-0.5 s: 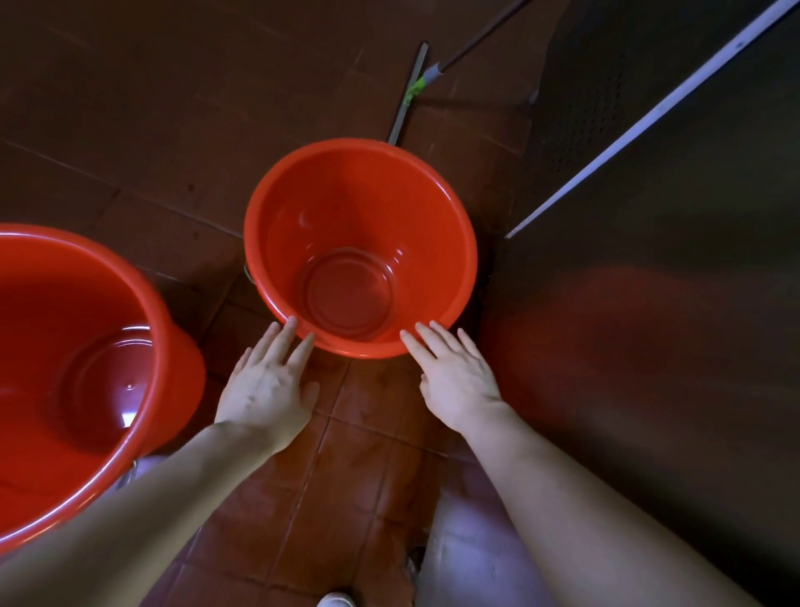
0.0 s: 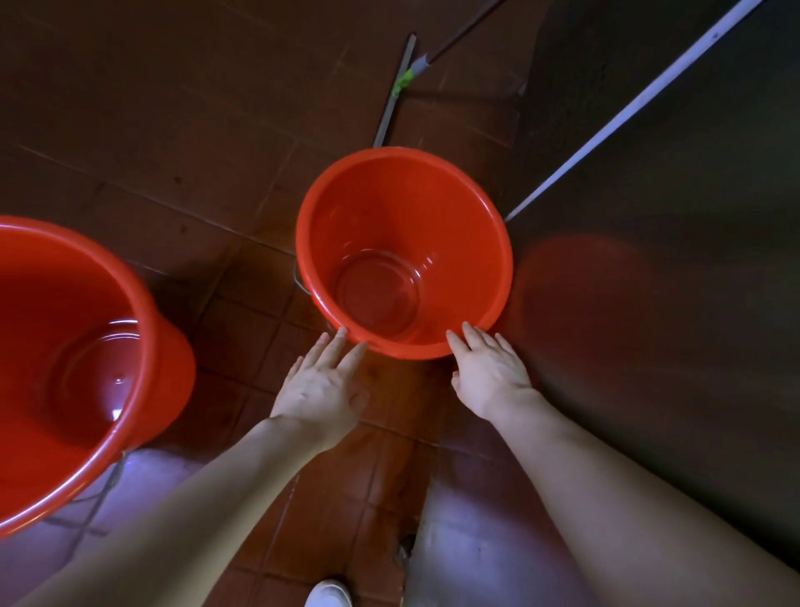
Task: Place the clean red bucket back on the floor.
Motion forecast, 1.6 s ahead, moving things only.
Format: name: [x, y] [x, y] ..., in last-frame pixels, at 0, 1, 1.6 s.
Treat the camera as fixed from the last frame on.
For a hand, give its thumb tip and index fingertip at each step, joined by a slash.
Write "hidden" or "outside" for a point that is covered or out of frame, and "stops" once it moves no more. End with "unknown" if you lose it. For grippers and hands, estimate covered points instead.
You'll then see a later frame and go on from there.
red plastic bucket: [71, 369] outside [120, 483]
left hand: [366, 383]/[364, 328] outside outside
right hand: [452, 366]/[448, 319] [66, 529]/[35, 478] outside/[212, 560]

